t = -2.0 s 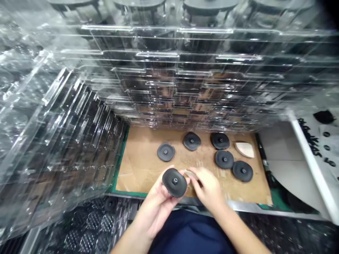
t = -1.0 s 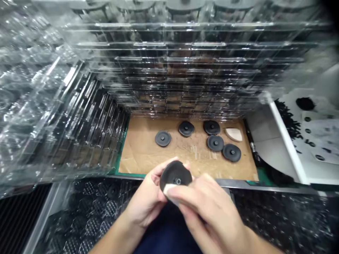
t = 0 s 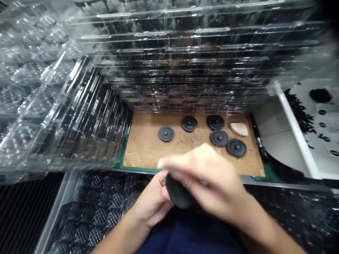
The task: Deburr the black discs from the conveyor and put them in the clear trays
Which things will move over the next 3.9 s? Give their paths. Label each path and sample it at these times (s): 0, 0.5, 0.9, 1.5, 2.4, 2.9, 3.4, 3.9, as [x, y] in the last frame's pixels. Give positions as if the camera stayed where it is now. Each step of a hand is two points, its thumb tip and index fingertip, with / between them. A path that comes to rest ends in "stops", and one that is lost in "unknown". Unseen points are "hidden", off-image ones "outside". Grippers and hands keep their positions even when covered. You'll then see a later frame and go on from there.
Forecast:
black plastic disc: [179, 191] [177, 167] [178, 179] [181, 190] [183, 189] [179, 180] [177, 171] [178, 168]
white wedge-shaped sponge: [164, 165] [201, 155] [173, 159] [177, 165] [180, 164] [182, 164] [195, 184] [178, 159]
left hand: [181, 186]/[189, 165] [173, 169]/[180, 153] [185, 174]/[186, 158] [179, 199]/[191, 170] [174, 193]/[194, 168] [170, 191]/[185, 158] [169, 189]/[175, 152] [174, 179]/[178, 150]
right hand: [181, 170]/[165, 166] [196, 158]/[190, 149] [180, 168]/[167, 160] [191, 169]/[170, 171] [196, 174]/[177, 182] [196, 182]/[180, 168] [203, 188]/[189, 181] [192, 170]/[176, 161]

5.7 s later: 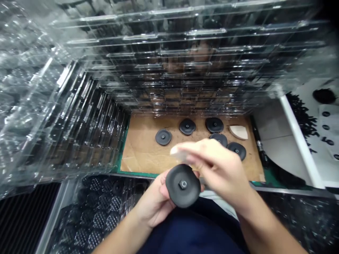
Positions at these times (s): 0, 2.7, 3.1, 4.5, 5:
black plastic disc: [183, 186] hidden [162, 179] [161, 187] [165, 188]
white wedge-shaped sponge: [180, 154] [158, 165] [187, 163] [196, 176] [191, 169]
right hand: [191, 160]/[175, 157] [166, 169]/[154, 168] [185, 164]/[180, 160] [195, 174]/[189, 169] [169, 198]/[156, 193]

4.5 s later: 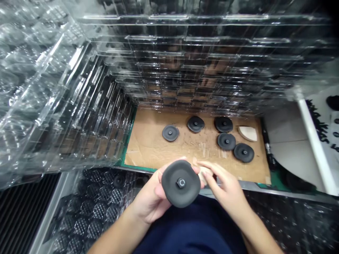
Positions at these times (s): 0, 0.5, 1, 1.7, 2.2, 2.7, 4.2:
black plastic disc: [181, 183] [184, 185] [187, 186] [183, 177] [191, 183] [191, 204] [190, 234]
white wedge-shaped sponge: [204, 174] [203, 166] [200, 156] [183, 199] [210, 182] hidden [199, 169]
right hand: [205, 172]/[198, 166] [195, 195]/[175, 189] [206, 159]/[193, 154] [193, 197]/[176, 187] [218, 189]/[202, 175] [203, 178]/[181, 175] [219, 205]/[215, 201]

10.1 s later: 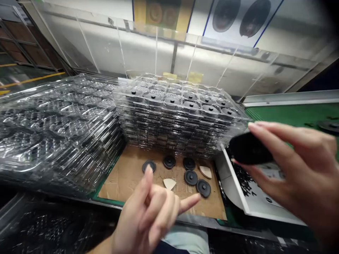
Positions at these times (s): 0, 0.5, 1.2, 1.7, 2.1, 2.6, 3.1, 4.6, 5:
black plastic disc: [251, 149] [206, 194] [183, 195] [179, 198] [177, 197] [159, 194] [138, 190] [156, 195] [156, 202]
white wedge-shaped sponge: [169, 183] [169, 183] [169, 183] [169, 183] [169, 183] [169, 183] [169, 184] [158, 174] [164, 187]
right hand: [242, 154]/[257, 124] [200, 199]/[205, 180] [177, 202]/[182, 185] [174, 204]/[178, 187] [172, 202]/[177, 191] [165, 211]/[154, 204] [170, 187]/[172, 182] [161, 180]/[148, 180] [165, 177]/[155, 176]

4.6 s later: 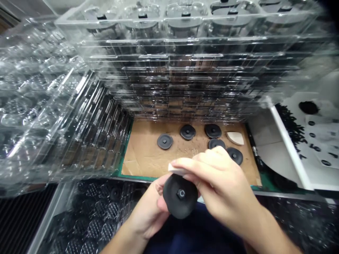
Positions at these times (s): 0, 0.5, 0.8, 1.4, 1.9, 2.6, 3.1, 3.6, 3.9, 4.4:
black plastic disc: [180, 195] [181, 200] [169, 169] [160, 168] [165, 175] [172, 191] [179, 185] [171, 181] [178, 178] [179, 188]
white wedge-shaped sponge: [177, 168] [186, 168] [188, 168] [191, 164] [188, 159] [169, 170] [189, 202] [202, 179] [169, 193] [192, 199]
left hand: [173, 202]/[191, 177] [174, 189]/[190, 165] [158, 170]/[170, 157] [152, 169]/[161, 159] [159, 178]/[167, 162] [177, 190]/[179, 167] [175, 194]/[176, 163] [167, 185]/[170, 160] [179, 189]/[178, 164] [180, 199]/[181, 167]
right hand: [183, 177]/[163, 176] [189, 171]/[173, 167] [192, 162]/[187, 157] [191, 165]/[189, 156] [186, 162]/[181, 156] [177, 186]/[161, 177] [197, 198]/[183, 192] [204, 178]/[199, 172] [182, 205]/[165, 196] [203, 202]/[187, 198]

